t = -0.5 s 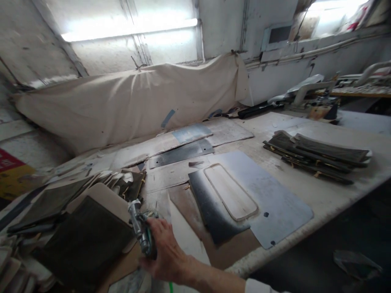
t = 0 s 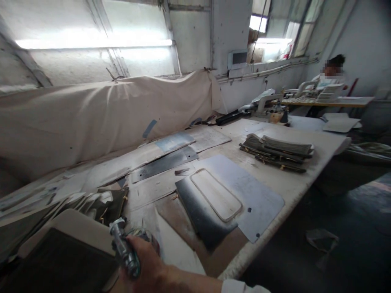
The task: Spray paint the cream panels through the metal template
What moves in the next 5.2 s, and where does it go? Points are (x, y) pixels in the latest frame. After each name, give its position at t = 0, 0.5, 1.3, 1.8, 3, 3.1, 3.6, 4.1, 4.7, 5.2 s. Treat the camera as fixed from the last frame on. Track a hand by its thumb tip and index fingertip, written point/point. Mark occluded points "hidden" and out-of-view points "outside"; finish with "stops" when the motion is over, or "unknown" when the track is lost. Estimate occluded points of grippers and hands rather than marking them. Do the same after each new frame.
metal spray gun with teal handle: (129, 251) (255, 289) (298, 233) (276, 210) (253, 210) (252, 211) (244, 225) (245, 243) (267, 253) (270, 251)
right hand: (121, 281)/(120, 253) outside/(252, 291) (305, 238)/(295, 234) (277, 209)/(277, 213) (256, 212)/(255, 214) (255, 213)/(255, 215) (244, 227)/(247, 229) (246, 248)/(247, 248) (273, 260)/(274, 260) (274, 257)/(274, 257)

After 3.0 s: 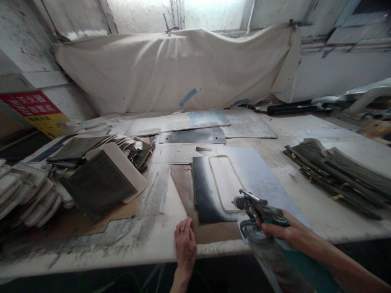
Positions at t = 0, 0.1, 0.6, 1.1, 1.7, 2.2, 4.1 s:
metal spray gun with teal handle: (260, 221) (259, 221) (250, 222) (250, 232) (263, 249) (261, 245) (148, 180)
left hand: (188, 229)/(191, 219) (188, 230)/(190, 219) (180, 234)/(183, 223) (175, 238)/(178, 227) (178, 241)/(181, 230) (180, 243)/(183, 232) (217, 263)/(220, 260)
right hand: (263, 225)/(260, 226) (260, 225)/(260, 227) (237, 231)/(240, 234) (227, 250)/(229, 251) (255, 281)/(255, 281) (258, 281)/(257, 280) (250, 255)/(248, 232)

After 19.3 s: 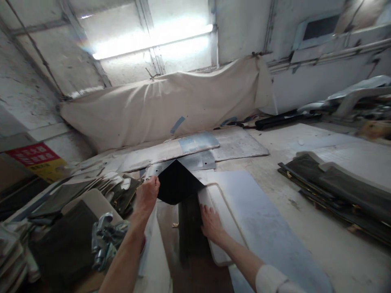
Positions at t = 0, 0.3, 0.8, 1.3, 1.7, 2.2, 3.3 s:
black masking sheet with white overspray: (177, 182) (168, 185) (153, 189) (178, 219) (177, 236) (173, 236) (192, 238)
cream panel with olive fabric: (221, 221) (221, 220) (205, 225) (215, 222) (206, 220) (202, 222) (217, 224)
right hand: (202, 224)/(202, 206) (202, 219)/(203, 211) (192, 218)/(194, 214) (208, 209)/(211, 209) (194, 212)/(197, 209) (187, 218)/(188, 214) (215, 241)/(207, 247)

